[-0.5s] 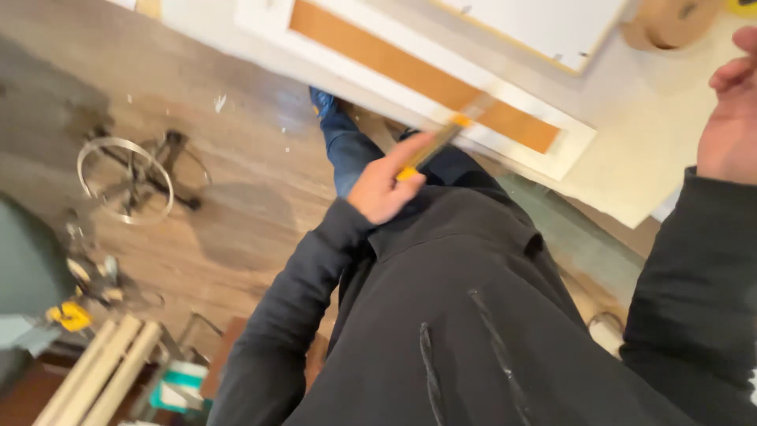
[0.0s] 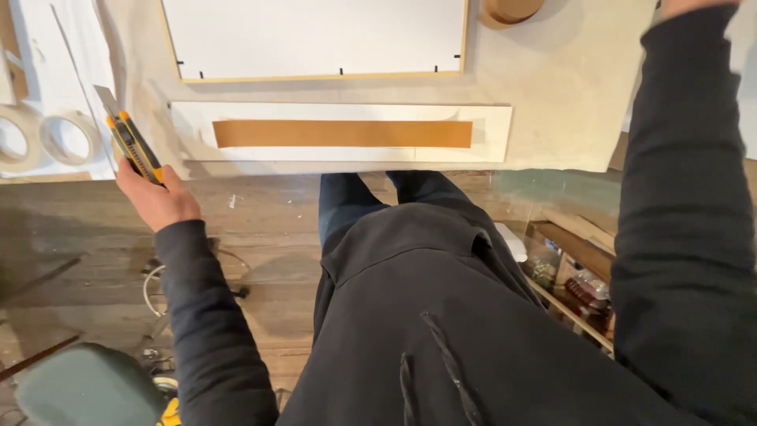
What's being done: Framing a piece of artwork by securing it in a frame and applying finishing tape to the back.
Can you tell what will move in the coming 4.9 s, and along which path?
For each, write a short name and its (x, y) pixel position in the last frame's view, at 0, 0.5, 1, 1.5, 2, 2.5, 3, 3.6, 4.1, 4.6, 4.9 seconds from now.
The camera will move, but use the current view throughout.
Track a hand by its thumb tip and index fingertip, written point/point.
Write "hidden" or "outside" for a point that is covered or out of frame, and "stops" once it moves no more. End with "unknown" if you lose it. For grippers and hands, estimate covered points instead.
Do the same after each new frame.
brown paper tape strip: (343, 133) (343, 133) (398, 139) (396, 149) (389, 71) (390, 72) (390, 75) (391, 76) (399, 76) (391, 72) (392, 73)
yellow and black utility knife: (132, 142) (137, 130) (112, 142) stops
left hand: (165, 167)/(124, 154) (171, 168)/(121, 150) (228, 160)/(237, 151) (228, 153)/(224, 147) (210, 92)/(180, 75) (215, 90)/(182, 79) (217, 91)/(188, 85) (217, 91)/(197, 91) (226, 105)/(202, 90) (286, 145)/(229, 94) (278, 137)/(219, 92)

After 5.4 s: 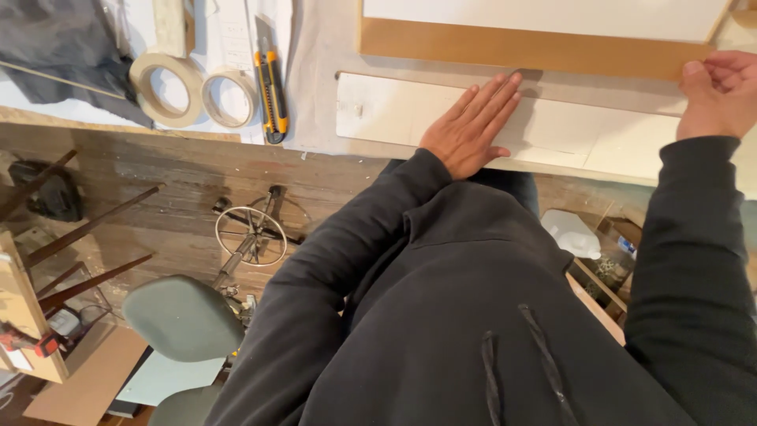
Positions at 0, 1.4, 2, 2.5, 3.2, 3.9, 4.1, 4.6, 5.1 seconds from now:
brown paper tape strip: (532, 50) (632, 48) (683, 55) (709, 63) (752, 70) outside (733, 67) (578, 58) (464, 67)
left hand: (509, 160)/(517, 92) (558, 154)/(584, 90) (560, 146)/(586, 86) (570, 150)/(584, 89) (573, 153)/(586, 91) (621, 164)/(649, 102) (607, 162)/(635, 100) (490, 131)/(485, 74) (377, 120)/(347, 77)
right hand: (694, 75)/(715, 62) (665, 72)/(684, 71) (669, 67)/(683, 75) (666, 69)/(680, 78) (680, 74)/(698, 83) (681, 83)/(697, 92) (653, 81)/(675, 92) (676, 83)/(698, 83) (637, 101)/(643, 95)

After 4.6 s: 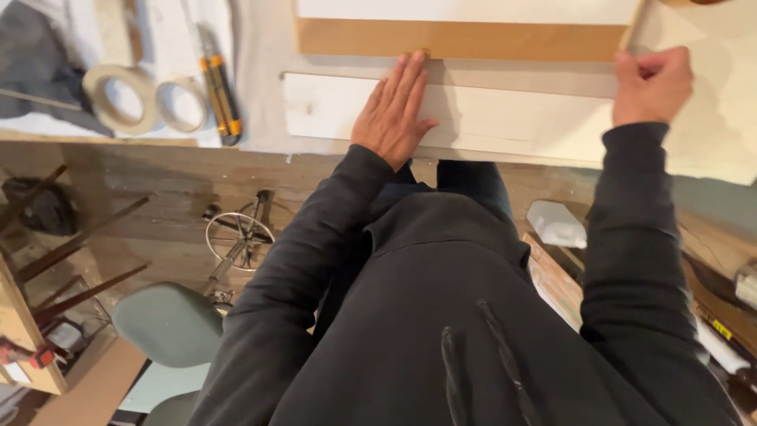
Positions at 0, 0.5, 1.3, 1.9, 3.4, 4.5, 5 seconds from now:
brown paper tape strip: (461, 40) (465, 66) stops
left hand: (435, 122)/(421, 65) (324, 116)/(287, 74) (307, 175)/(277, 154) (318, 166)/(293, 138) (338, 173)/(325, 196) (335, 174)/(323, 198) (309, 174)/(300, 200)
right hand: (622, 67)/(644, 66) (580, 86)/(583, 80) (372, 49)/(381, 50) (441, 64)/(451, 65) unknown

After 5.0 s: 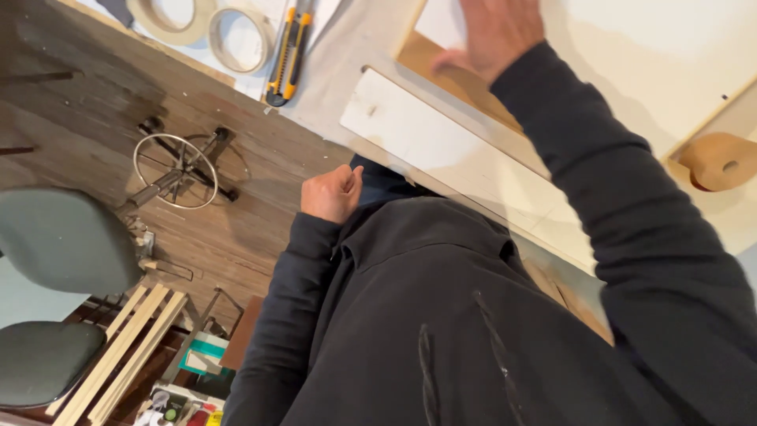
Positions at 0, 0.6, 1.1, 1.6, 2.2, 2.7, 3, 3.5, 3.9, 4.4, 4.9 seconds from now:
left hand: (363, 168)/(343, 190) (353, 157)/(332, 175) (350, 157)/(329, 175) (404, 75)/(403, 70) (435, 75)/(426, 72) (447, 86)/(431, 79) (489, 40)/(455, 43) outside outside outside outside

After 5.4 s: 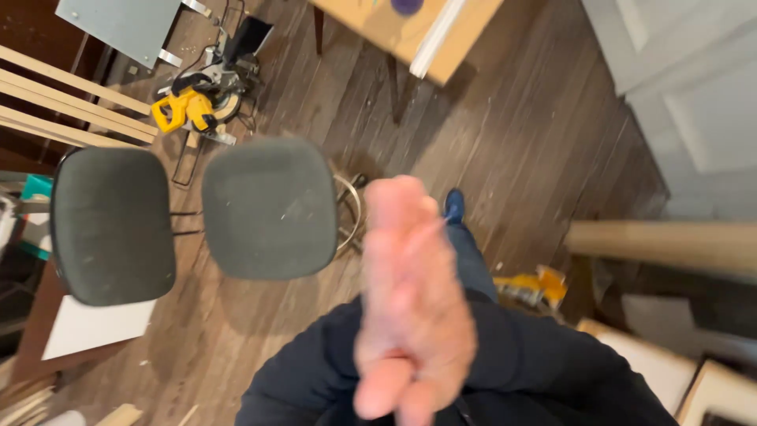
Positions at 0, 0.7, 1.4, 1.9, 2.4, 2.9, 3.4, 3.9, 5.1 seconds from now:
left hand: (393, 411)/(383, 246) (593, 292)/(592, 169) outside outside outside outside outside outside outside
right hand: outside/(439, 307) (543, 296)/(586, 220) outside outside outside outside outside outside outside

